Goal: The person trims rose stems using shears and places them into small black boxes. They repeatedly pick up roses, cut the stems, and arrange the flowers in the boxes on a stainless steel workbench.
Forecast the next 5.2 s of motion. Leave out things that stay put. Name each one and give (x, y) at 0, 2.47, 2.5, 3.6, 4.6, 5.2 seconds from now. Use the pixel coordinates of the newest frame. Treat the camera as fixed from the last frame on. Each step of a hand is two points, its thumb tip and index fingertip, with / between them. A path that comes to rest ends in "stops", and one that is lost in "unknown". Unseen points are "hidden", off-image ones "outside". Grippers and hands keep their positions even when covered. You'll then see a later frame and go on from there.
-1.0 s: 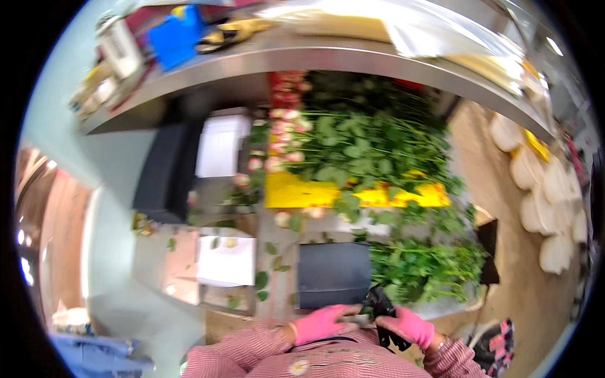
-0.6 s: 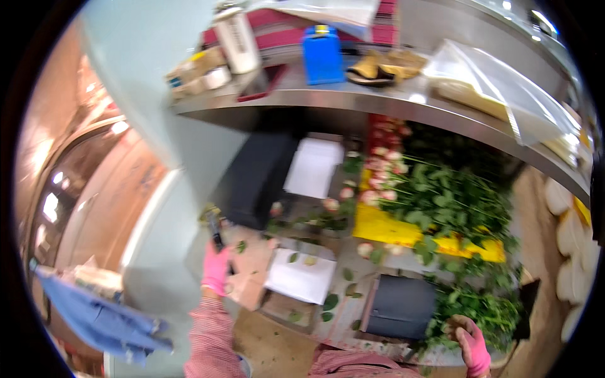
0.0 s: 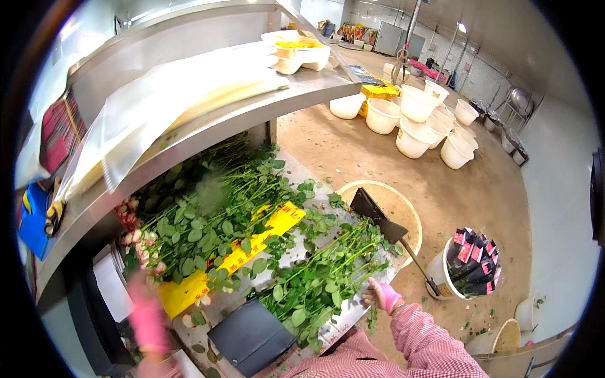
black-wrapped rose bouquet: (279, 317) (293, 279) (292, 280) (300, 280) hidden (296, 261)
long-handled stem cutter blade: (388, 225) (400, 182) (402, 182) (398, 213) stops
left hand: (157, 293)/(152, 275) (365, 236)/(363, 234) (362, 237)/(361, 234) (370, 245)/(361, 239) (368, 248)/(362, 246) (367, 232)/(357, 222)
right hand: (371, 278)/(365, 286) (507, 150)/(493, 135) (507, 150)/(493, 135) (399, 212)/(396, 192) (284, 48)/(283, 45) (394, 250)/(380, 249)

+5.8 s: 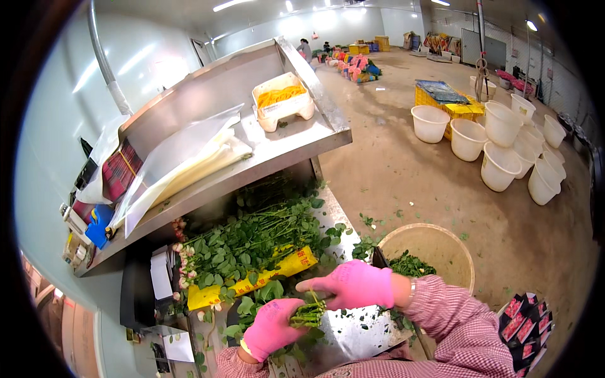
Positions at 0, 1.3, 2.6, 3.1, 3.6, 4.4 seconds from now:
black-wrapped rose bouquet: (255, 319) (267, 329) hidden hidden (244, 232) (215, 232)
clear plastic sleeve: (180, 161) (180, 161) (181, 159) (183, 160) (205, 148) (192, 130)
left hand: (309, 325)/(308, 309) (327, 331)/(330, 314) (162, 202)/(159, 198) (152, 201)/(148, 200) (161, 157)/(162, 163) (161, 213)/(152, 206)
right hand: (323, 307)/(302, 286) (307, 320)/(323, 310) (321, 281)/(333, 272) (308, 269)/(330, 263) (274, 257)/(259, 222) (204, 191)/(219, 173)

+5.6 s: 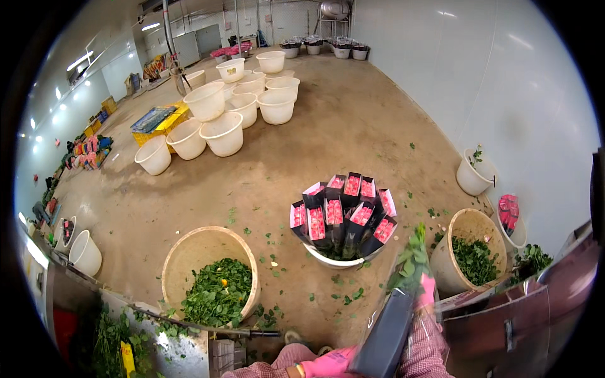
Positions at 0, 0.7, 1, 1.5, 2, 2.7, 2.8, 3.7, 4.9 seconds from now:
black-wrapped rose bouquet: (395, 317) (401, 242) (425, 214) (427, 194) (396, 187) (384, 226) (382, 222) (382, 222) hidden
clear plastic sleeve: (397, 307) (399, 269) (421, 251) (432, 234) (403, 223) hidden hidden hidden hidden
black-wrapped rose bouquet: (359, 219) (359, 219) (359, 219) (364, 226) (343, 223) (346, 234) (342, 236) (349, 232) hidden
black-wrapped rose bouquet: (382, 232) (382, 232) (382, 232) (382, 232) (363, 219) (368, 230) (364, 231) (369, 227) hidden
left hand: (356, 367)/(360, 357) (394, 275)/(386, 283) (416, 253)/(405, 262) (383, 238)/(375, 232) (354, 229)/(348, 231) (359, 239)/(353, 242) (355, 240)/(349, 243) (361, 235)/(356, 239) outside
right hand: (419, 270)/(414, 270) (414, 275)/(417, 275) (432, 258)/(433, 254) (457, 237)/(457, 239) (422, 228)/(420, 228) (386, 246)/(389, 250) (385, 248)/(386, 251) (392, 204)/(396, 210) outside

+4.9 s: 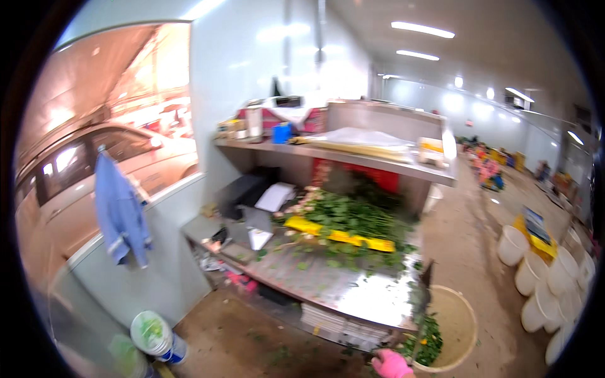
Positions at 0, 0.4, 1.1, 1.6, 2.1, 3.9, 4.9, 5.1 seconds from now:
black corrugated wrapping sheet: (244, 189) (244, 189) (238, 188) (248, 197) (255, 222) (258, 241) (255, 242) (257, 235)
white paper card: (259, 238) (259, 238) (259, 238) hidden hidden (244, 250) (244, 249) (248, 245)
pink and white rose: hidden hidden hidden hidden hidden hidden (285, 183) (236, 223)
left hand: outside (245, 338)/(248, 329) (190, 257)/(193, 255) (234, 225)/(240, 215) (237, 238)/(244, 239) (233, 253)/(244, 246) (233, 251)/(244, 245) (234, 249)/(246, 241)
right hand: (371, 363)/(374, 354) (279, 230)/(287, 215) (239, 212)/(240, 207) (243, 237)/(244, 228) (248, 247)/(250, 251) (262, 261)/(263, 265) (291, 195)/(292, 192) (244, 233)/(246, 234)

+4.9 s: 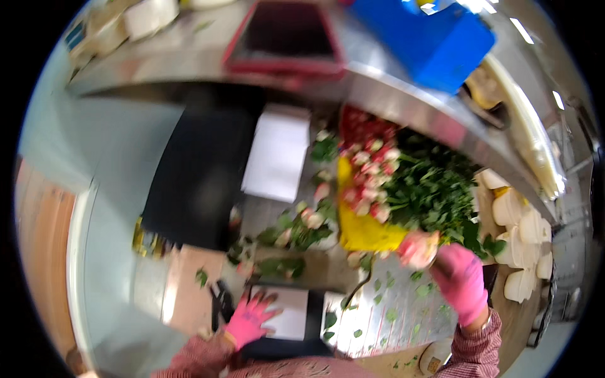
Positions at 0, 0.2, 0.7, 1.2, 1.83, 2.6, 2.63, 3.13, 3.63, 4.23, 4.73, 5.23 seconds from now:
black corrugated wrapping sheet: (315, 318) (317, 307) (309, 302) (309, 304) (317, 303) (318, 300) (318, 300) (318, 295) (305, 335) (313, 305) stops
white paper card: (281, 313) (284, 304) (282, 306) (278, 301) (284, 299) (288, 296) (289, 297) (287, 291) (283, 301) (281, 308) (282, 312) (284, 302)
pink and white rose: (418, 249) (285, 340) (273, 333) (275, 332) (277, 330) (275, 328) (275, 332) stops
pink and white rose: hidden hidden hidden (370, 211) (376, 214) (329, 326) (315, 326) (288, 315) (277, 318) (271, 318) (269, 319) (274, 316)
pink and white rose: hidden hidden hidden hidden hidden hidden hidden (355, 215) (355, 215) (356, 213) (442, 219) (372, 300)
left hand: (271, 331)/(280, 309) (271, 329)/(284, 308) (273, 333)/(271, 324) (266, 334)/(265, 326) (275, 332)/(274, 319) (277, 333)/(276, 318) (277, 333)/(277, 316) (275, 326)/(280, 306) (275, 323)/(279, 302) (272, 327)/(275, 306) (271, 331)/(271, 310) (275, 324)/(278, 303)
right hand: (425, 274)/(425, 264) (309, 344)/(307, 334) (322, 313)/(317, 307) (379, 212)/(378, 196) (391, 211)/(392, 194) (346, 335)/(337, 316) (327, 335)/(317, 317) (298, 322)/(299, 308) (307, 304)/(304, 303) (390, 221)/(386, 207) (448, 216)/(451, 194) (384, 294)/(381, 289)

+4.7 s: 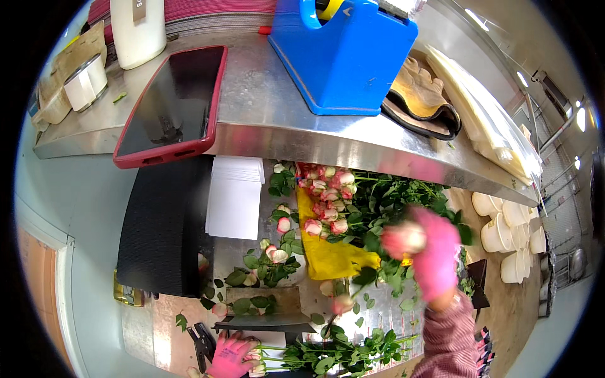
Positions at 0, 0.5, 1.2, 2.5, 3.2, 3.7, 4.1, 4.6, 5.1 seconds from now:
black corrugated wrapping sheet: (293, 338) (296, 337) (288, 351) (288, 332) outside (273, 328) (270, 326) (273, 328) (309, 351)
white paper card: (233, 208) (233, 208) (233, 208) (259, 203) (282, 342) (272, 352) (272, 353) (277, 354) (275, 347)
pink and white rose: (404, 240) (351, 325) (273, 329) hidden hidden hidden hidden hidden hidden
pink and white rose: hidden hidden hidden hidden (340, 228) (340, 228) (398, 218) hidden hidden
pink and white rose: hidden hidden hidden hidden hidden hidden hidden (330, 238) (532, 238)
left hand: (257, 364)/(254, 345) (259, 358)/(259, 338) (264, 357)/(259, 336) (253, 349)/(267, 341) (240, 342)/(248, 325) (259, 370)/(270, 350) stops
right hand: (411, 234)/(411, 212) (362, 317)/(359, 313) (286, 335)/(278, 320) (272, 211)/(284, 206) (303, 353)/(305, 350) (332, 298)/(332, 292) (406, 221)/(405, 213) (342, 237)/(343, 227) (510, 239)/(511, 231)

